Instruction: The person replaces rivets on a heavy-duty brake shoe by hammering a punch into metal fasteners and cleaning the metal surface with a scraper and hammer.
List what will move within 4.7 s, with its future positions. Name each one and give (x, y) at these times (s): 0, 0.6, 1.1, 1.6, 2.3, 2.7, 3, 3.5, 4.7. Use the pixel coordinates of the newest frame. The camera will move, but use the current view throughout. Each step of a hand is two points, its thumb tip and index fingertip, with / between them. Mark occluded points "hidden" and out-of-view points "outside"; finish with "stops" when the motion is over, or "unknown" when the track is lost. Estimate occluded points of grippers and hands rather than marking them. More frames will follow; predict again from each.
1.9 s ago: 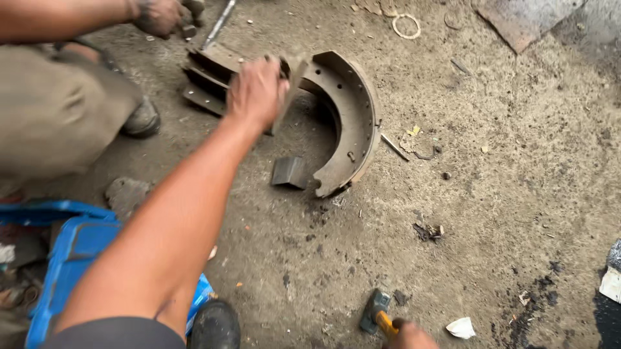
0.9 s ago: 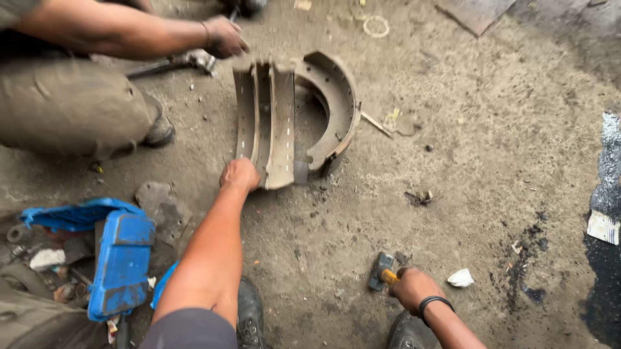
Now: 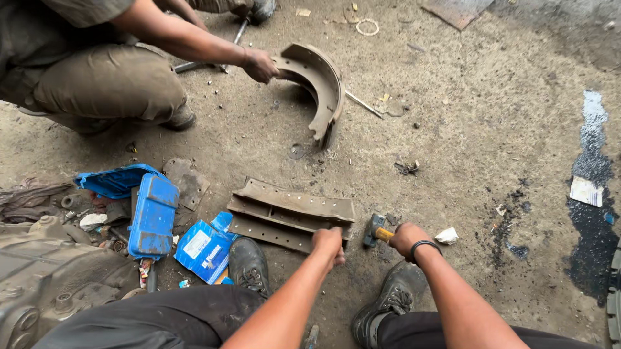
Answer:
curved metal brake shoe: (291, 215) (297, 219) (347, 222) (349, 221) (347, 218) (347, 218) (347, 218) (352, 220) (323, 197)
yellow-handled hammer: (382, 234) (387, 233) (418, 229) (411, 227) (412, 228) (415, 224) (416, 221) (418, 229) (416, 222)
gray brake lining fragment: (298, 146) (298, 146) (298, 146) (298, 146) (295, 201) (228, 201) (200, 229) stops
left hand: (339, 228)/(341, 243) (254, 188)/(233, 198) (375, 191)/(364, 168) (348, 165)/(330, 153) (281, 198)/(274, 182) (236, 209)/(215, 202) (239, 220)/(213, 208) (316, 177)/(316, 162) (281, 227)/(272, 227)
right hand: (391, 241)/(399, 245) (403, 241)/(404, 244) (430, 233)/(430, 233) (424, 229)/(426, 236) (425, 230)/(434, 242) (425, 220)/(431, 233) (430, 219)/(436, 233) (434, 231)/(442, 245) (427, 226)/(438, 234)

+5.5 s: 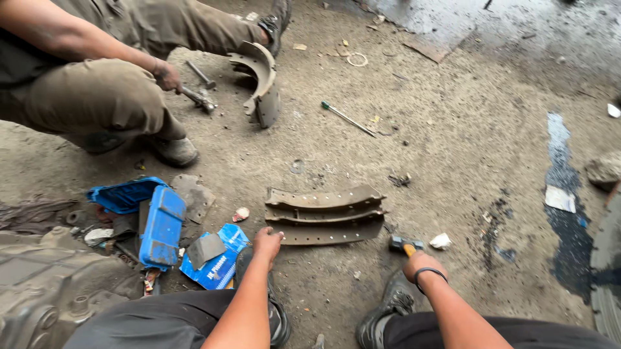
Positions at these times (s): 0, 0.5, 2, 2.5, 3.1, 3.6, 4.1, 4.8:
curved metal brake shoe: (325, 216) (311, 200) stops
yellow-handled hammer: (408, 249) (403, 246) (430, 190) (365, 226) (364, 226) (360, 229) (353, 228) (347, 230)
steel punch: hidden (264, 170) (312, 201) (322, 217) (320, 217) (322, 217) (330, 222) (330, 225)
left hand: (281, 233)/(272, 230) (225, 172)/(219, 181) (321, 203)/(316, 203) (330, 218)/(329, 216) (329, 218)/(328, 218) (330, 218)/(329, 218) (335, 221)/(332, 216) (333, 225)/(331, 219)
right hand: (413, 265)/(418, 261) (407, 251)/(420, 255) (414, 208)/(420, 210) (359, 246)/(359, 238) (359, 245)/(360, 241) (356, 248)/(357, 244) (351, 244)/(352, 237) (348, 248)/(353, 233)

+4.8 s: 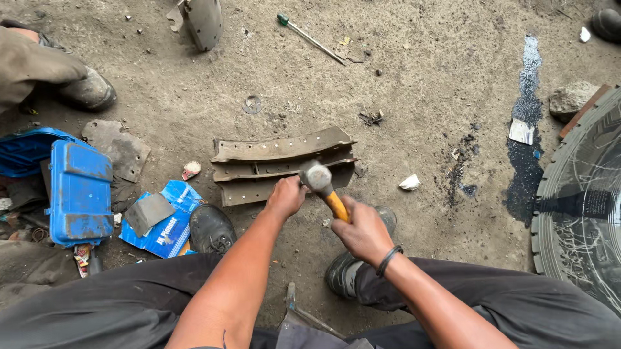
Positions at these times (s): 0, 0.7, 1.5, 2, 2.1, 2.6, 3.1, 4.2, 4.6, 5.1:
yellow-handled hammer: (333, 201) (349, 197) (348, 197) (347, 197) (347, 197) (338, 203) (405, 221) (360, 191) (359, 190) (345, 215)
left hand: (307, 187)/(304, 180) (306, 181)/(302, 178) (307, 181)/(303, 181) (307, 181)/(304, 180) (307, 181)/(304, 180) (313, 193)/(313, 185) (314, 189)/(312, 187) (312, 186)/(311, 184) (316, 189)/(316, 186) (322, 195)/(324, 190)
right hand: (337, 223)/(339, 203) (347, 220)/(345, 209) (344, 221)/(341, 210) (344, 221)/(342, 212) (344, 221)/(343, 212) (339, 226)/(340, 220) (356, 217)/(356, 217) (355, 215)/(357, 213) (353, 215)/(355, 213) (346, 233)/(348, 227)

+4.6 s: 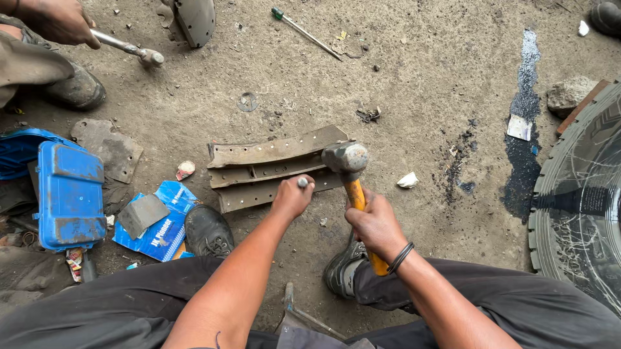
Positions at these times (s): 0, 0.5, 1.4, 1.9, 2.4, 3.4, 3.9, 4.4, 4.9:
yellow-handled hammer: (354, 189) (341, 213) (356, 208) (366, 200) (360, 199) stops
steel punch: (302, 183) (306, 185) (314, 188) (312, 172) (315, 171) (321, 184) (318, 183) (312, 179) (319, 181)
left hand: (311, 186)/(311, 183) (317, 193)/(319, 188) (315, 189)/(315, 187) (324, 176)/(322, 175) (325, 173)/(324, 173) (330, 181)/(331, 178) (328, 183)/(329, 183) (325, 179)/(322, 180) (327, 183)/(328, 180)
right hand: (349, 214)/(350, 212) (341, 232)/(343, 225) (354, 227)/(355, 221) (359, 220)/(360, 216) (355, 221)/(358, 218) (353, 221)/(357, 210) stops

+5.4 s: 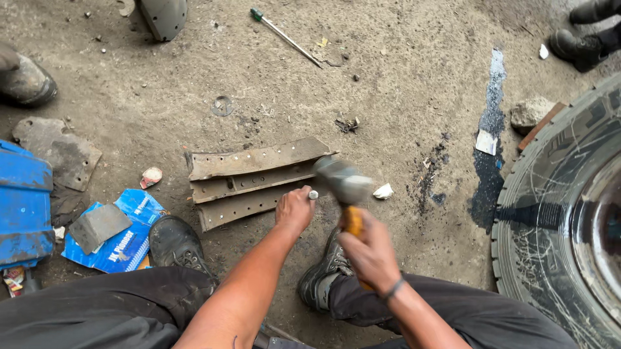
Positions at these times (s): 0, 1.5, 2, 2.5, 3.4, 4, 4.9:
yellow-handled hammer: (351, 211) (343, 201) (346, 203) (345, 205) (338, 225) (350, 204) (333, 206)
steel punch: (311, 195) (287, 229) (282, 197) (293, 191) (305, 216) (313, 234) (244, 236)
left hand: (313, 199)/(308, 195) (285, 195)/(282, 192) (297, 187)/(295, 184) (303, 186)/(301, 184) (310, 189)/(308, 192) (299, 200)/(296, 192) (234, 201)/(223, 199)
right hand: (342, 234)/(341, 224) (336, 224)/(338, 224) (339, 225)/(343, 223) (340, 229)/(340, 222) (341, 246)/(344, 239) (341, 228)/(343, 225) (327, 232)/(328, 224)

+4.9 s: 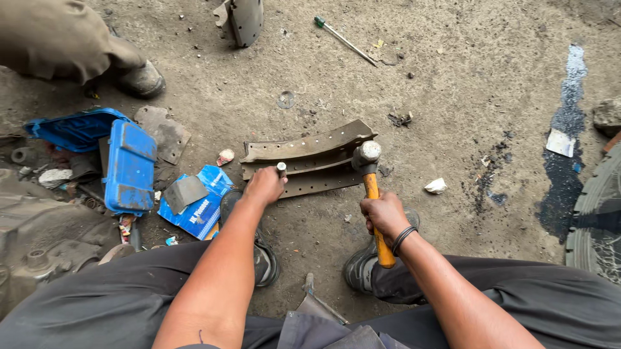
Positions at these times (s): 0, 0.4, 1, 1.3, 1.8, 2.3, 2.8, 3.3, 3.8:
yellow-handled hammer: (371, 183) (362, 187) (359, 189) (354, 190) (346, 170) (321, 206) (351, 220) (353, 219) (354, 224)
steel punch: (281, 169) (280, 162) (286, 162) (298, 172) (295, 171) (321, 185) (321, 185) (325, 197) (319, 168)
left hand: (286, 180)/(277, 179) (284, 174)/(273, 173) (286, 176)/(275, 175) (287, 183)/(284, 180) (287, 187)/(283, 185) (269, 194)/(276, 190) (297, 222)/(296, 223) (334, 236)/(329, 236) (286, 218)/(284, 213)
right hand: (364, 207)/(366, 200) (358, 211)/(362, 208) (356, 213)/(359, 208) (350, 215)/(354, 208) (329, 194)/(330, 192) (319, 227)/(327, 226) (346, 236)/(350, 239) (351, 222)/(351, 227) (352, 235)/(355, 238)

